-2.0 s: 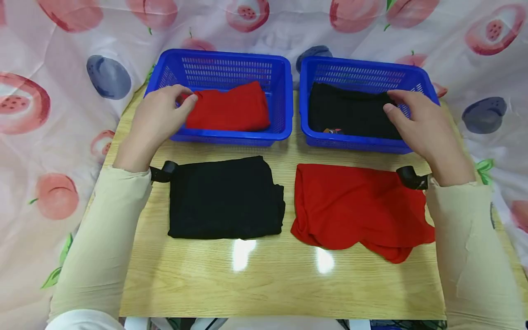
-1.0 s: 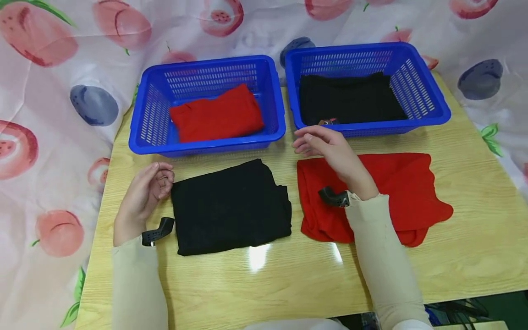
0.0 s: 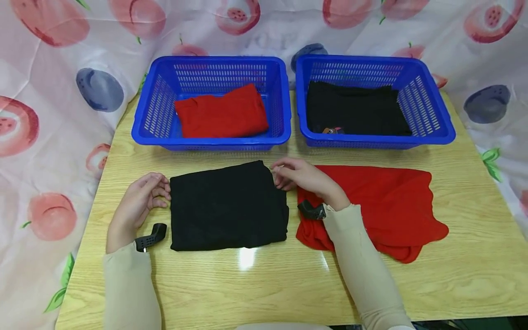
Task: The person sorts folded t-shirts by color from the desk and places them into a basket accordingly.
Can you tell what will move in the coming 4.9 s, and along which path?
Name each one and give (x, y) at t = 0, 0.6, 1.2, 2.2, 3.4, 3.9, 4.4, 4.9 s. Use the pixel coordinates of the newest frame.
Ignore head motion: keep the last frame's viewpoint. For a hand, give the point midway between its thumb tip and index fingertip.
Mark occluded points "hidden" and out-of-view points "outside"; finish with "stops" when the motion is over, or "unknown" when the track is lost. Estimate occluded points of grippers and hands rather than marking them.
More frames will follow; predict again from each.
left hand: (166, 180) (177, 197) (196, 188) (197, 190) (198, 189) (198, 189) (196, 193) (196, 197)
right hand: (274, 169) (275, 183) (269, 181) (266, 180) (262, 183) (263, 185) (264, 187) (268, 190)

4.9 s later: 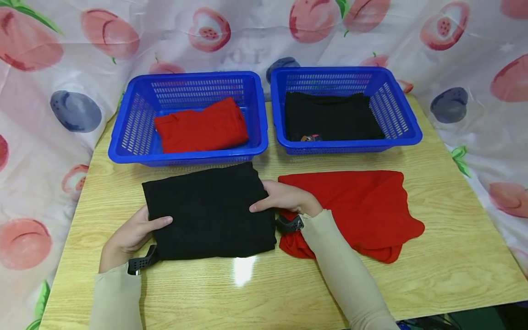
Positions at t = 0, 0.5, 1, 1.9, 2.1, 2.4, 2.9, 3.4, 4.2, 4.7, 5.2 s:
folded black t-shirt: (211, 213) (210, 201) (201, 181) (201, 168) (207, 164) (218, 158) (233, 146) (261, 133) (290, 118) (308, 115) (316, 114)
left hand: (176, 210) (172, 199) (156, 188) (154, 169) (160, 161) (166, 150) (170, 134) (205, 128) (237, 112) (256, 106) (263, 108)
right hand: (248, 198) (254, 180) (263, 162) (258, 164) (265, 156) (277, 148) (294, 141) (321, 135) (344, 123) (366, 121) (379, 120)

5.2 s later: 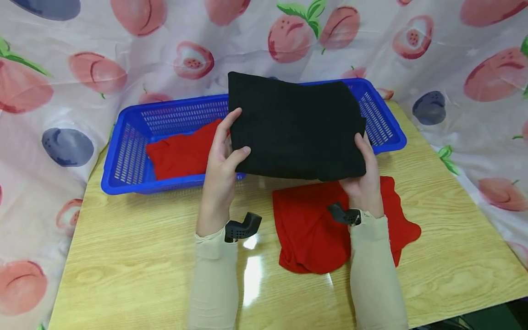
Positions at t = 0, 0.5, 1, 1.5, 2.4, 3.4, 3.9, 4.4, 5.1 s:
folded black t-shirt: (296, 128) (305, 121) (314, 116) (322, 116) (322, 118) (321, 122) stops
left hand: (244, 128) (247, 121) (262, 121) (278, 125) (286, 125) (296, 132) stops
right hand: (358, 129) (362, 128) (370, 114) (373, 109) (364, 109) (360, 107) stops

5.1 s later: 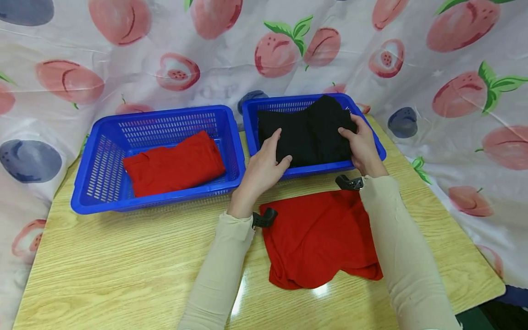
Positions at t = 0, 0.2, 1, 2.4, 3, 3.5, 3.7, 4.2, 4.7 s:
left hand: (287, 142) (289, 144) (296, 156) (297, 161) stops

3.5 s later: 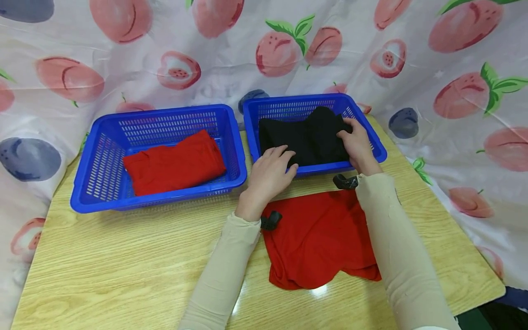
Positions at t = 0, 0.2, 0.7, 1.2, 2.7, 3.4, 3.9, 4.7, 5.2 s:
left hand: (297, 159) (297, 159) (296, 159) (298, 162) (291, 167) (278, 190) (264, 203) (265, 211) (271, 210)
right hand: (342, 123) (344, 122) (346, 123) (341, 130) (345, 118) (349, 148) (360, 184) (373, 190) (386, 190)

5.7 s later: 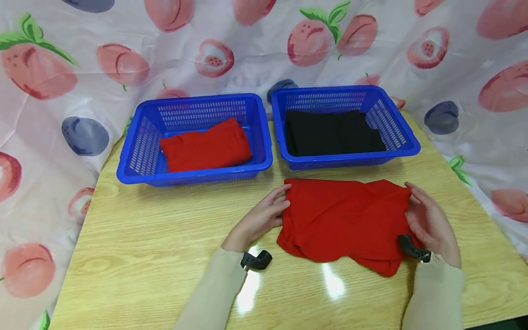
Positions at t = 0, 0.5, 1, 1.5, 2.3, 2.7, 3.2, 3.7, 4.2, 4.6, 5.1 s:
loosely folded red t-shirt: (346, 222) (338, 223) (338, 226) (340, 223) (335, 222) (335, 224) (335, 223) (335, 220) (335, 214) stops
right hand: (407, 187) (388, 189) (393, 188) (396, 202) (378, 202) (377, 201) (377, 202) (378, 199) (380, 194) (380, 191) (382, 190)

